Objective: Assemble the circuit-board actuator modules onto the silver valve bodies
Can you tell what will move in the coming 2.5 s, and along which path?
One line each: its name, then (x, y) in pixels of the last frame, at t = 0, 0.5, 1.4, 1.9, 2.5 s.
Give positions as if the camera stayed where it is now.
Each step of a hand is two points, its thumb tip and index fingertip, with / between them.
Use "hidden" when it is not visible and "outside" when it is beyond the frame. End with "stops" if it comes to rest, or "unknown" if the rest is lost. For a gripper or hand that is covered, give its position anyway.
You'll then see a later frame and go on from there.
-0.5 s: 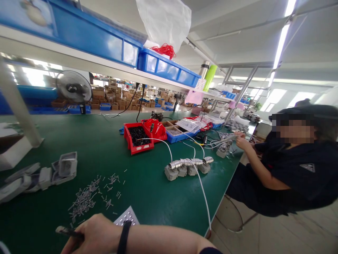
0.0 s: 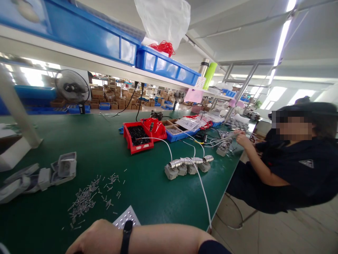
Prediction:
metal tweezers: (90, 210) (105, 194) (97, 206) outside outside
right hand: outside (96, 207)/(94, 215) (80, 233)/(78, 234) outside outside

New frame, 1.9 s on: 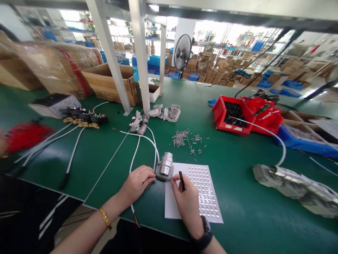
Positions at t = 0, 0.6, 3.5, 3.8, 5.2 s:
silver valve actuator with white cable: (141, 126) (141, 126) (138, 126) (129, 144) (187, 194)
metal tweezers: (182, 181) (178, 186) hidden (212, 212) (218, 189)
left hand: (154, 177)/(156, 180) (159, 175)/(155, 175) (144, 130)/(134, 124) (118, 134)/(129, 135) (199, 206)/(183, 175)
right hand: (174, 180)/(173, 182) (179, 188)/(172, 178) unknown

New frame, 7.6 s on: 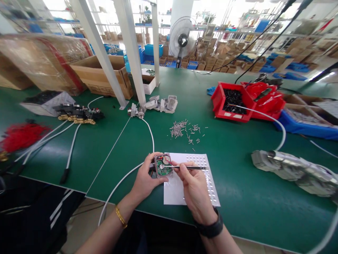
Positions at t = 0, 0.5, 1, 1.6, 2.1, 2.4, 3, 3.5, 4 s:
metal tweezers: (187, 167) (188, 167) (188, 167) (188, 166) (188, 166) (188, 165) (198, 108) (199, 114) (214, 169)
grey square actuator cover: (172, 103) (172, 103) (172, 103) (172, 103) (172, 103) (172, 103) (172, 103) (189, 115) (203, 169)
left hand: (169, 178)/(161, 155) (169, 178)/(160, 155) (169, 178)/(160, 155) (169, 178)/(160, 155) (168, 177)/(159, 154) (169, 174)/(154, 151) (162, 169)/(163, 161) (160, 168)/(163, 161) (166, 172)/(155, 154)
right hand: (181, 164)/(182, 166) (180, 164)/(179, 165) (179, 163)/(180, 165) (179, 163)/(180, 164) (179, 163)/(180, 164) (179, 162)/(179, 162) (193, 107)/(191, 110) (190, 118)/(191, 117) (210, 178)/(209, 161)

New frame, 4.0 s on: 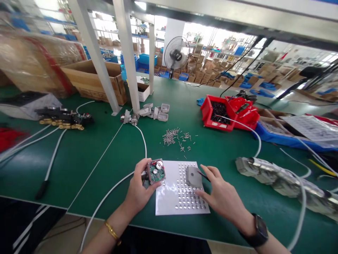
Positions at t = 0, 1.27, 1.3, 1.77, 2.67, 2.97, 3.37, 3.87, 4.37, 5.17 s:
silver valve actuator with white cable: (155, 171) (155, 175) (155, 176) (156, 176) (171, 161) (172, 165) (171, 166) (171, 166) (170, 166) (171, 169)
metal tweezers: (204, 176) (171, 179) (171, 180) (172, 178) (172, 184) (194, 148) (189, 143) (183, 149) (182, 150) (182, 160)
grey square actuator cover: (194, 176) (159, 174) (159, 174) (159, 174) (171, 170) (173, 174) (172, 174) (172, 174) (171, 174) (172, 177)
left hand: (159, 181)/(148, 162) (160, 162)/(158, 167) (160, 161)/(159, 167) (159, 162)/(158, 168) (166, 178)/(171, 172) (164, 183)/(172, 177) (164, 143)/(162, 144) (163, 144)/(164, 145) (165, 166)/(162, 167) (163, 173)/(167, 171)
right hand: (200, 185)/(200, 168) (157, 180)/(159, 173) (158, 180)/(159, 174) (159, 180)/(159, 176) (180, 179)/(173, 173) (193, 154)/(190, 150) (191, 151)/(192, 151) (181, 158)/(177, 158) (176, 158)/(175, 158) (177, 161)/(177, 165)

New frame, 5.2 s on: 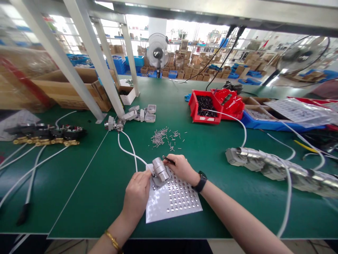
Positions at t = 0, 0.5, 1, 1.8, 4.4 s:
silver valve actuator with white cable: (160, 171) (160, 172) (160, 173) (160, 171) (332, 199)
metal tweezers: (169, 160) (183, 150) (186, 147) (175, 175) (214, 190)
left hand: (148, 178)/(154, 174) (147, 180)/(152, 171) (154, 146)/(154, 148) (155, 189)/(156, 191) unknown
right hand: (164, 162)/(165, 167) (177, 152)/(174, 151) (181, 152)/(179, 154) (175, 177)/(174, 179) (215, 185)/(223, 192)

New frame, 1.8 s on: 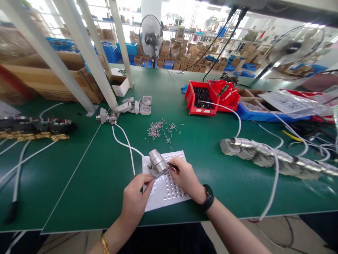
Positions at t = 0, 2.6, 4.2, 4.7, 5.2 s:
silver valve actuator with white cable: (157, 163) (311, 182) stops
silver valve actuator with white cable: (107, 116) hidden hidden hidden (135, 180)
metal tweezers: (172, 166) (209, 178) (197, 173) (177, 173) (152, 173)
right hand: (173, 168)/(171, 170) (211, 174)/(219, 180) (199, 172)/(201, 175) unknown

